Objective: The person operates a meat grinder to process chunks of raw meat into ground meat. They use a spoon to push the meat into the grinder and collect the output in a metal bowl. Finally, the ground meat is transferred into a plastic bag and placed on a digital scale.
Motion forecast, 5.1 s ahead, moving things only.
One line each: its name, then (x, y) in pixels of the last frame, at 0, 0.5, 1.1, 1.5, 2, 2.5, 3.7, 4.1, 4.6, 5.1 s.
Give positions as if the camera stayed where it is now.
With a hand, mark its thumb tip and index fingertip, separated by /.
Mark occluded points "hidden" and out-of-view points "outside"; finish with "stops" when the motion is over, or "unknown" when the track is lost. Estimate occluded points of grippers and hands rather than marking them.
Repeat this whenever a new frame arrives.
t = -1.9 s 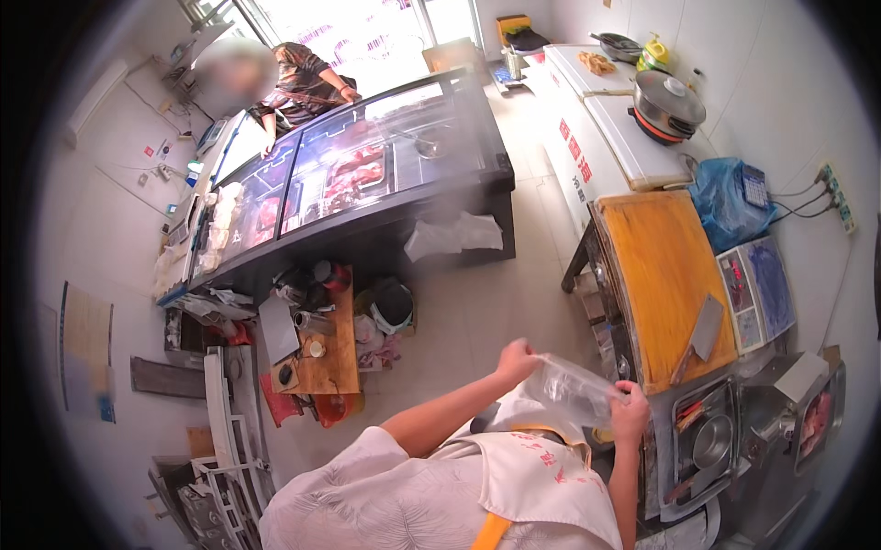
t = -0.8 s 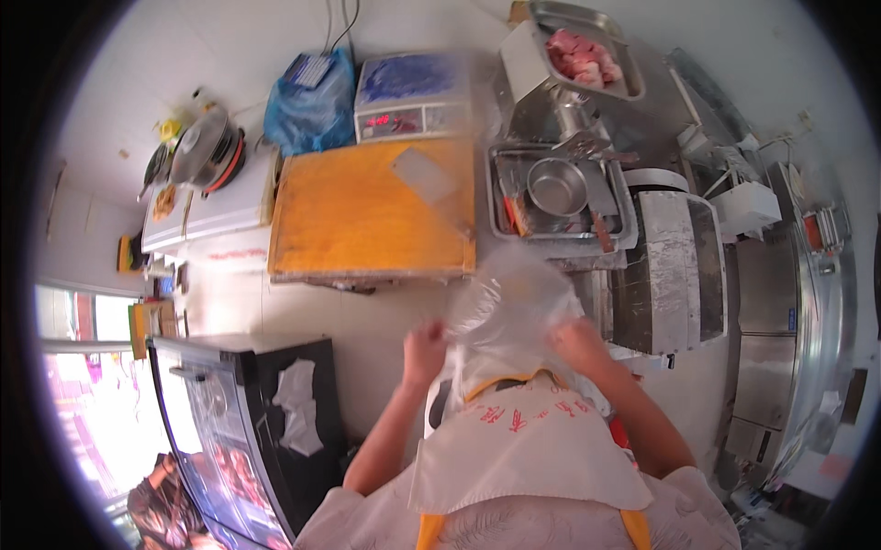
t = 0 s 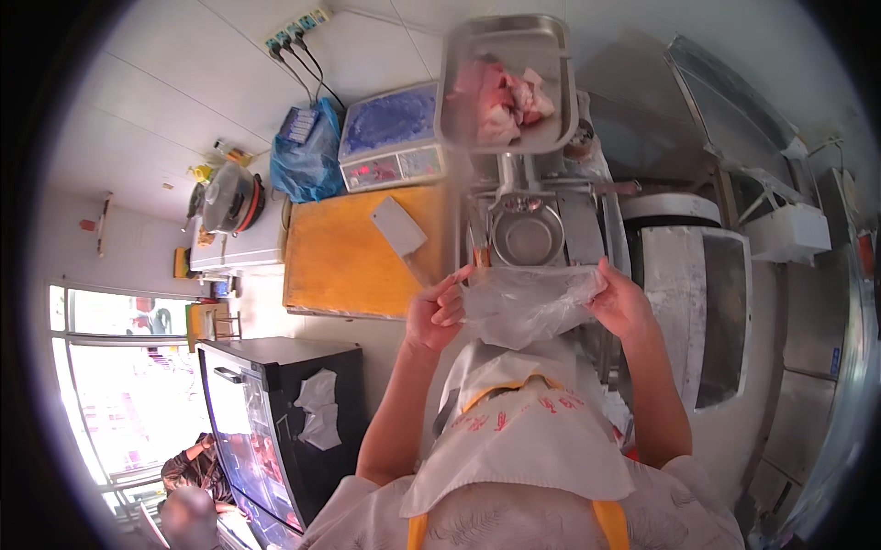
clear plastic bag: (526, 302) (523, 243) (553, 229) (523, 232) (528, 235) (544, 221) (552, 222) (556, 220) (551, 222) (553, 228)
metal spoon: (498, 49) (498, 49) (498, 49) (498, 49) (498, 49) (498, 49) (520, 69) (533, 101) (521, 95) (517, 110)
left hand: (446, 279)/(463, 272) (466, 199)/(476, 192) (507, 159)/(512, 152) (493, 172)/(494, 161) (490, 173)/(491, 157) (512, 177)/(521, 185) (535, 174)/(538, 180) stops
right hand: (607, 262)/(598, 269) (577, 211)/(564, 208) (503, 205)/(504, 178) (557, 255)/(560, 247) (565, 249)/(555, 236) (562, 145)/(557, 146) (563, 67)/(569, 69) (581, 99)/(580, 101) (558, 92)/(554, 90) (546, 104)/(546, 102)

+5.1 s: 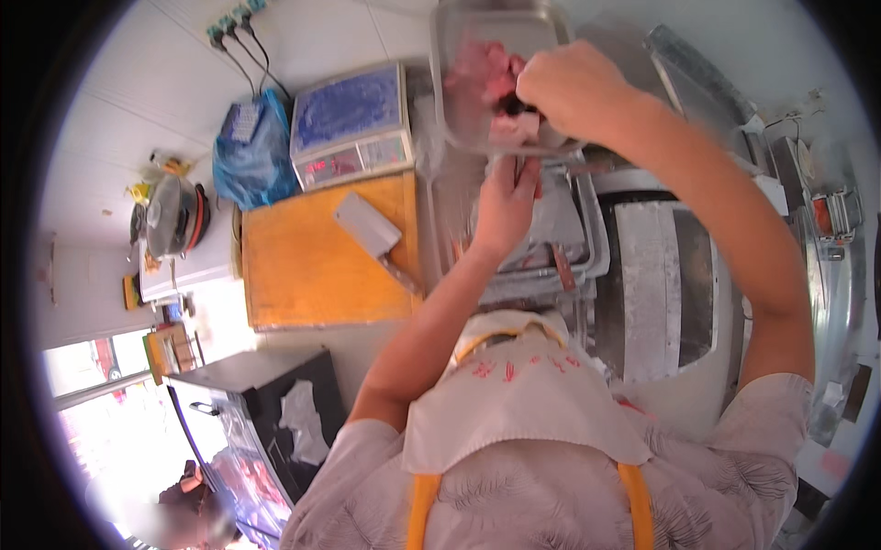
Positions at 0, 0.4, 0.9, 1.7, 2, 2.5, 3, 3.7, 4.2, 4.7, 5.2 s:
clear plastic bag: (551, 223) (550, 219) (548, 221) (546, 218) (551, 217) (548, 215) (550, 216) (537, 207) (540, 209) stops
metal spoon: (523, 104) (553, 131) (530, 103) (546, 97) (530, 105) (527, 104) (520, 103) (552, 77) (488, 97) (560, 86) (573, 120)
pile of raw meat chunks: (493, 88) (507, 84) (497, 82) (491, 78) (500, 71) (492, 74) (495, 74) (483, 75) (478, 69) (490, 69) (486, 71)
right hand: (555, 100)/(553, 97) (608, 125)/(605, 128) (575, 98)/(573, 94) (617, 96)/(610, 98) (587, 104)/(580, 101) (580, 111)/(575, 113) (569, 113)/(568, 114) (608, 77)/(604, 84) (549, 96)/(544, 102) (622, 94)/(617, 96) (626, 112)/(620, 114)

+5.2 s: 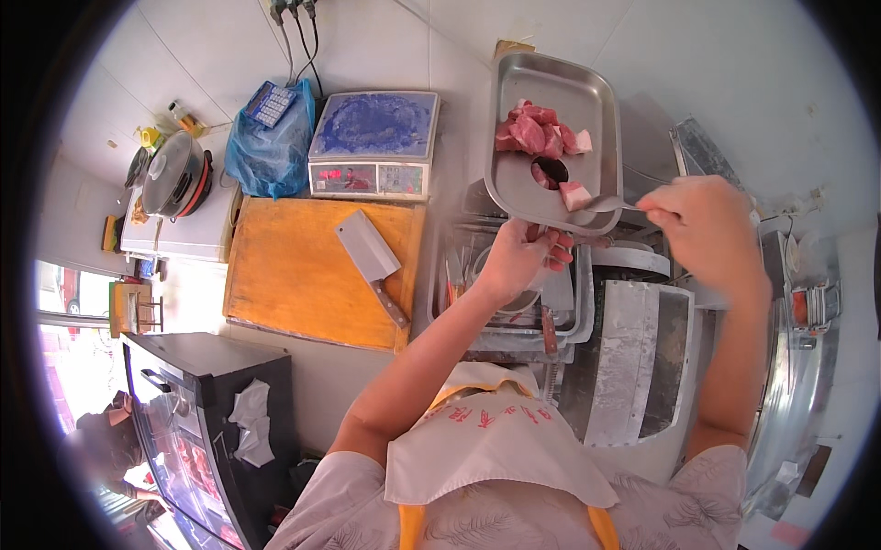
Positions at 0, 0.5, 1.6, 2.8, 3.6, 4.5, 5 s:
clear plastic bag: (551, 275) (552, 270) (554, 274) (531, 254) (546, 273) stops
metal spoon: (608, 205) (555, 171) (574, 180) hidden (563, 134) (578, 158) (543, 119)
pile of raw meat chunks: (541, 137) (536, 130) (532, 136) (506, 142) (523, 127) (518, 134) (514, 135)
left hand: (552, 235)/(560, 229) (550, 233)/(561, 226) (559, 236)/(561, 231) (532, 235)/(533, 223) (547, 238)/(551, 231) stops
right hand: (654, 206)/(647, 206) (587, 176)/(582, 178) (628, 192)/(620, 192) (590, 154)/(577, 139) (605, 156)/(595, 149) (628, 177)/(614, 170) (586, 133)/(577, 128)

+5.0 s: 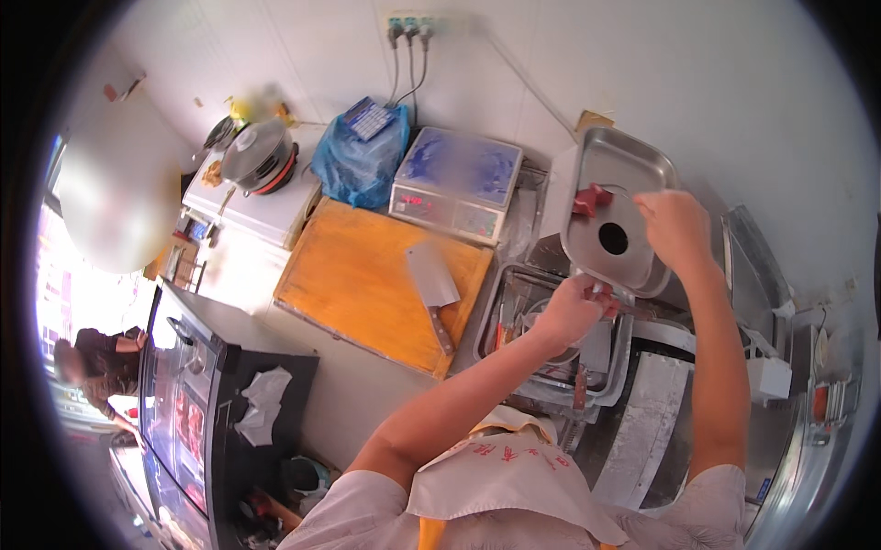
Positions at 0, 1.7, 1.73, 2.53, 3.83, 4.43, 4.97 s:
clear plastic bag: (592, 324) (581, 325) (583, 328) (594, 327) (584, 331) (577, 331) (575, 331)
metal spoon: (618, 191) (642, 214) (650, 209) (611, 185) stops
left hand: (606, 300)/(612, 294) (593, 305)/(603, 294) (593, 306)/(604, 295) (598, 303)/(607, 293) (558, 283)/(563, 286) (549, 286)/(554, 285) (548, 289)/(554, 288)
right hand: (652, 209)/(645, 204) (666, 231)/(661, 227) (670, 227)/(666, 220) (688, 296)/(684, 291) (635, 313)/(635, 307) (627, 317)/(632, 310) (625, 320)/(630, 312)

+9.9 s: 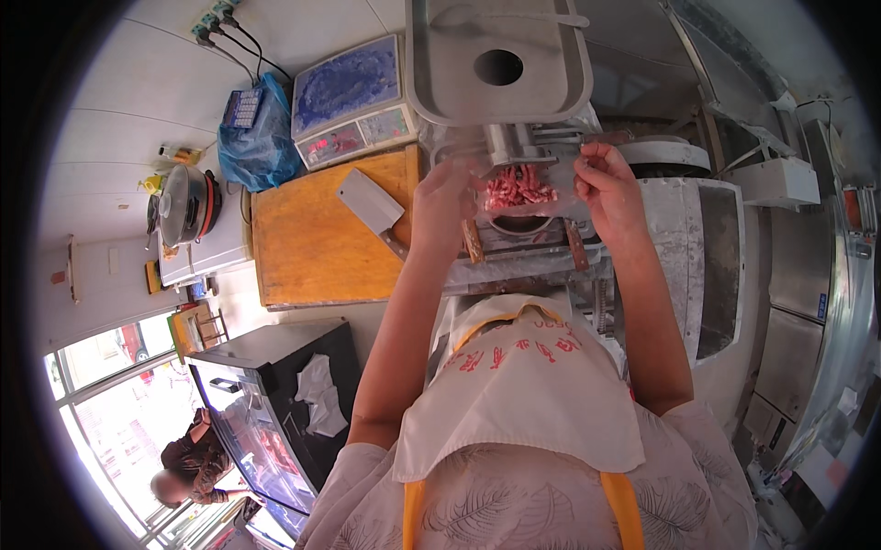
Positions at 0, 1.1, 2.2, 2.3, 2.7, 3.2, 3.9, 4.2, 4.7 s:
left hand: (463, 168)/(475, 164) (463, 167)/(476, 166) (463, 170)/(474, 168) (463, 171)/(474, 169) (465, 174)/(476, 171) (467, 176)/(476, 173) (470, 193)/(464, 192) (462, 177)/(465, 178) (471, 174)/(472, 180)
right hand: (582, 165)/(584, 152) (581, 166)/(583, 153) (580, 168)/(583, 155) (580, 168)/(582, 155) (569, 180)/(581, 164) (571, 174)/(570, 170) (564, 163)/(563, 165) (562, 165)/(567, 164) (561, 164)/(570, 154)

